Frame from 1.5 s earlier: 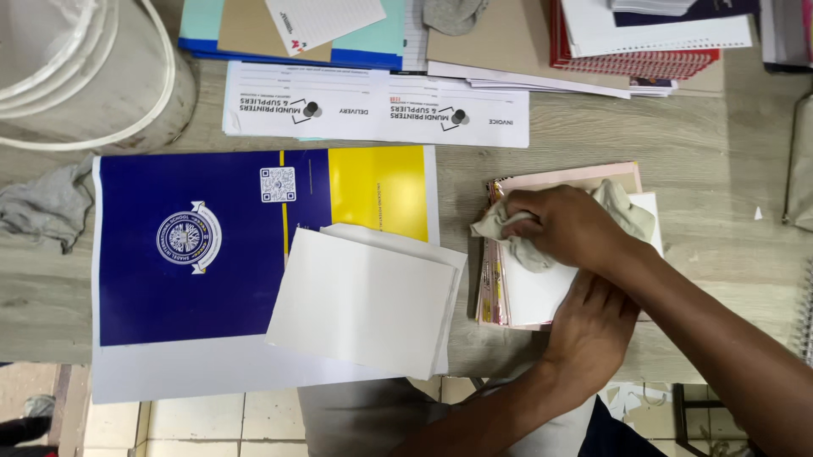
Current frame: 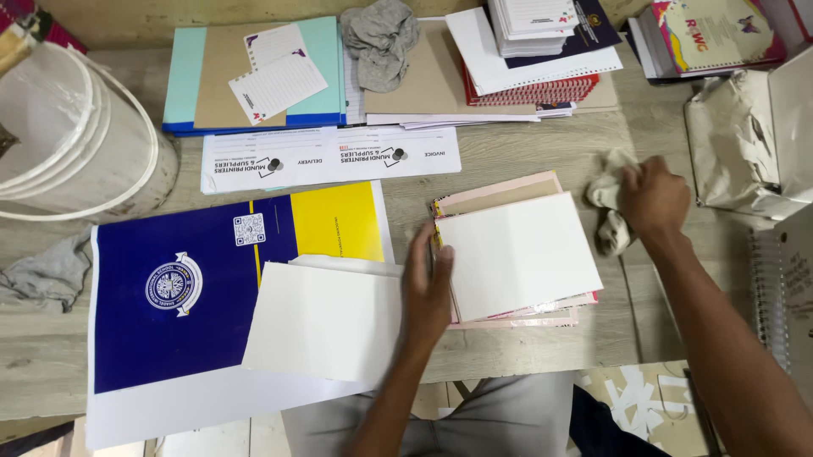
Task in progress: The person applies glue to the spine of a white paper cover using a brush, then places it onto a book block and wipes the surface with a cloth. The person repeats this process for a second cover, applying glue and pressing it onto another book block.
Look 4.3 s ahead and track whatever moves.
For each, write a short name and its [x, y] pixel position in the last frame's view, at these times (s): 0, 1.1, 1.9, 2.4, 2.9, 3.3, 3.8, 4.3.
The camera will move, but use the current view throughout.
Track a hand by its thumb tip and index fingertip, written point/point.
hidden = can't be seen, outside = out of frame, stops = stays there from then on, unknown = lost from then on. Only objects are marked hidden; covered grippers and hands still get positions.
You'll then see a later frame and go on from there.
pale green cloth: [612, 203] [609, 224] [632, 306] [632, 306] [632, 306] [609, 313] [407, 177] [407, 177]
white-lined cover board: [518, 255] [503, 264] [490, 256] [502, 263] [595, 171] [590, 160] stops
stack of pink-edged cover boards: [511, 254] [511, 254] [511, 254] [511, 254] [511, 254] [500, 260] [501, 260] [505, 286]
left hand: [450, 259]/[432, 230] [418, 235]/[455, 225] [467, 276]/[431, 239] [492, 274]/[452, 227] [511, 171]/[496, 147] [441, 255]/[426, 235] [455, 258]/[431, 238] [447, 268]/[424, 241]
right hand: [629, 179]/[642, 187] [590, 239]/[595, 250] [591, 288]/[583, 282] [602, 282]/[590, 276] [680, 217]/[682, 213] [595, 337]/[601, 315] [556, 208]/[574, 194] [581, 265]/[564, 270]

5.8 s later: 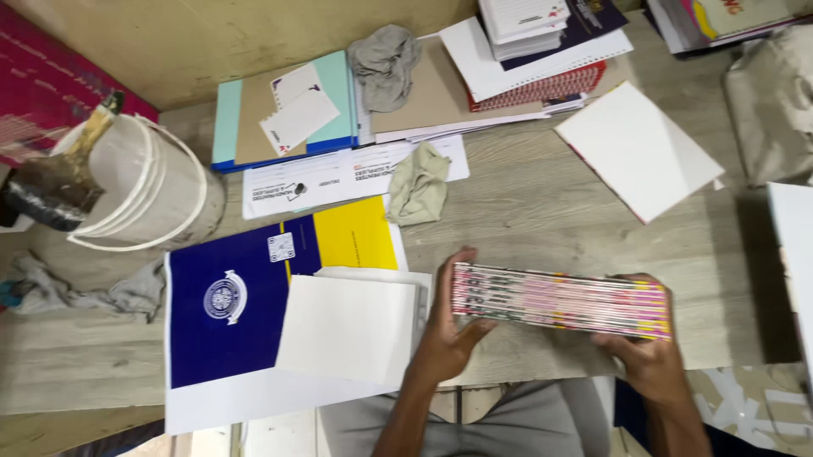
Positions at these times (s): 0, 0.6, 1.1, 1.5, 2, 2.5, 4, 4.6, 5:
stack of pink-edged cover boards: [559, 301] [571, 299] [550, 287] [497, 285] stops
wide wooden glue brush: [66, 171] [66, 171] [66, 171] [66, 171] outside outside outside [9, 174] [22, 176]
left hand: [499, 327]/[470, 258] [518, 287]/[486, 254] [501, 274]/[481, 253] [223, 225]/[225, 211] [80, 124]/[69, 126] [50, 126]/[36, 127] [32, 136]/[27, 117] [121, 148]/[131, 142] [137, 175]/[135, 167]
right hand: [603, 345]/[627, 287] [627, 280]/[629, 271] [609, 247]/[619, 272] unknown

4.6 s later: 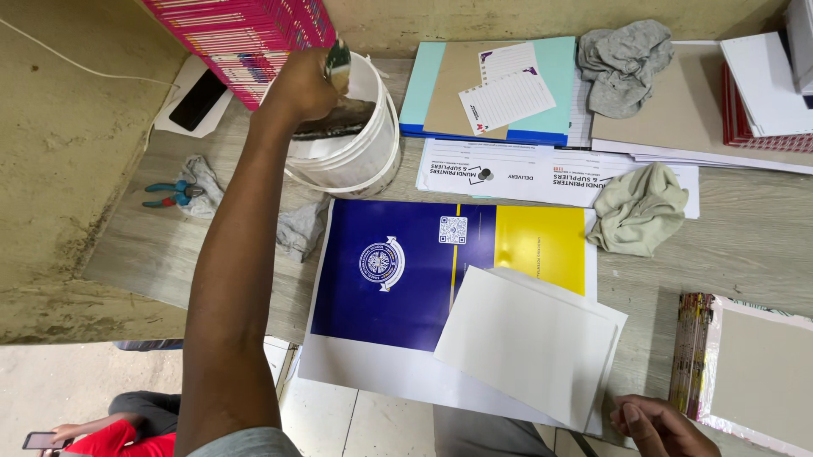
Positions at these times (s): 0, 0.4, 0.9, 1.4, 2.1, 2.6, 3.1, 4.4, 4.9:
wide wooden glue brush: [335, 104] [341, 112] [296, 93] [316, 123] [345, 117] [354, 112] [385, 89] [321, 117] [344, 114]
left hand: [341, 93]/[351, 89] [341, 122]/[342, 114] [274, 60]/[253, 52] [298, 127]/[287, 115] [330, 141]/[322, 129] [336, 138]/[327, 126] [355, 116]/[342, 103] [260, 142]/[266, 144] [280, 137]/[283, 139]
right hand: [631, 413]/[620, 409] [626, 416]/[615, 411] [627, 416]/[617, 411] [628, 417]/[617, 411] [626, 419]/[615, 416] [628, 420]/[618, 415] [640, 422]/[628, 418] [653, 434]/[639, 433] [656, 438]/[642, 433]

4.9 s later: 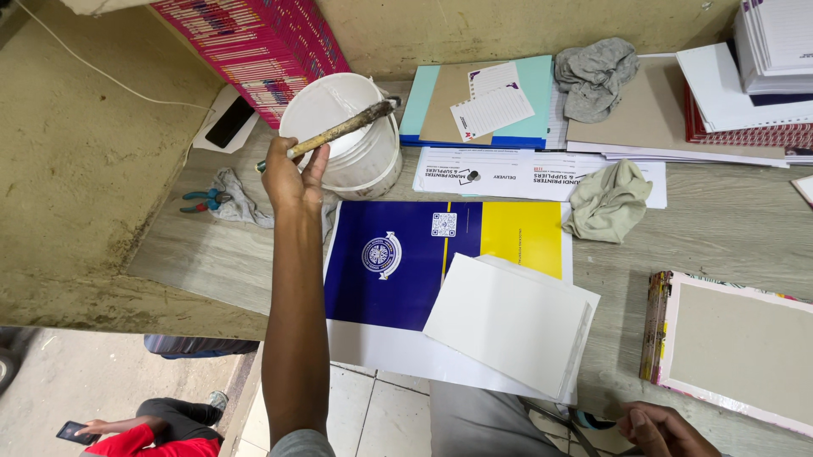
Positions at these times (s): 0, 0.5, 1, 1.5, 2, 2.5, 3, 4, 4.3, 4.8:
wide wooden glue brush: [346, 126] [345, 99] [311, 109] [383, 126] [546, 236] [610, 332] [521, 314] [593, 340] [612, 300] [553, 414]
left hand: [293, 145]/[296, 148] [284, 137]/[288, 136] [273, 124]/[276, 117] [317, 150]/[322, 144] [571, 364]/[566, 278] [471, 375]/[444, 298] [442, 337]/[444, 296] [431, 328]/[440, 297] stops
right hand: [637, 419]/[626, 417] [641, 423]/[628, 420] [642, 425]/[629, 421] [625, 419]/[617, 409] [564, 286]/[570, 265] [633, 345]/[633, 326] [508, 332]/[532, 307] [574, 344]/[600, 329] [601, 317]/[624, 293] [567, 431]/[548, 404]

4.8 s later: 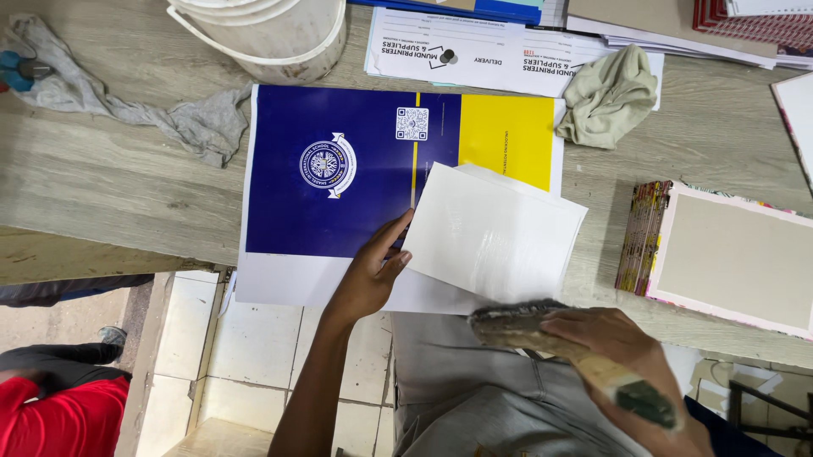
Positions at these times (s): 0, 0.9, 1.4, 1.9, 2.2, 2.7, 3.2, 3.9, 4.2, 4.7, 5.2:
wide wooden glue brush: [553, 340] [446, 172] [483, 165] [486, 211] [476, 157] [505, 179] [538, 270] [521, 302] outside outside outside
left hand: [409, 257]/[415, 217] [330, 223]/[394, 206] [336, 225]/[392, 207] [332, 219]/[393, 207] [338, 220]/[395, 208] [348, 224]/[396, 209] [352, 225]/[396, 208] [353, 227]/[397, 209] [358, 226]/[399, 211] [364, 224]/[405, 213] [452, 246]/[438, 207]
right hand: [565, 355]/[550, 332] [457, 187]/[472, 189] [480, 195]/[501, 198] [478, 235]/[495, 225] [476, 184]/[513, 189] [509, 189]/[524, 184] [563, 287]/[553, 274] [526, 321]/[542, 315] outside outside [616, 255]/[593, 250]

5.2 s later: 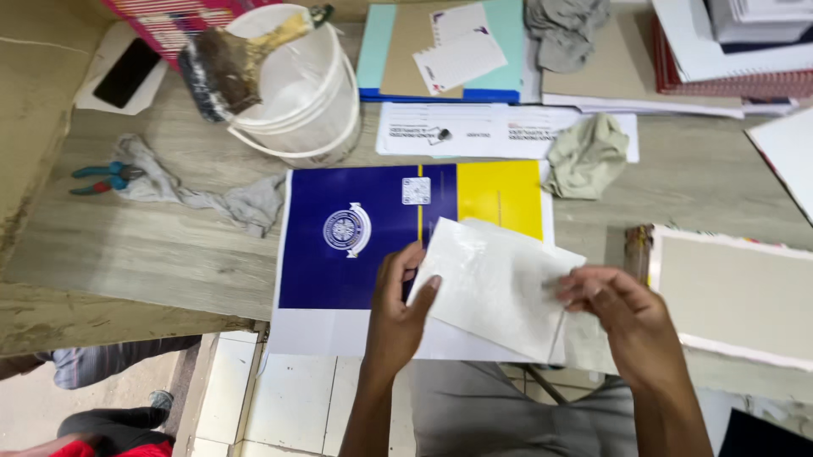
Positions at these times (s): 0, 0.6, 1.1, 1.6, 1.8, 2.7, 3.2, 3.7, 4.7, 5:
left hand: [441, 295]/[429, 262] [539, 372]/[554, 326] [541, 372]/[554, 331] [548, 371]/[551, 332] [539, 379]/[541, 335] [538, 407]/[547, 367] [536, 367]/[554, 339] [538, 368]/[558, 355] [549, 365]/[565, 347] [551, 365]/[567, 349]
right hand: [588, 293]/[570, 290] [596, 378]/[578, 376] [582, 383]/[564, 385] [533, 380]/[538, 366] [537, 382]/[542, 367] [550, 382]/[548, 371] [538, 379]/[544, 367] [542, 373]/[543, 361] [540, 375]/[534, 365] [539, 373]/[533, 365]

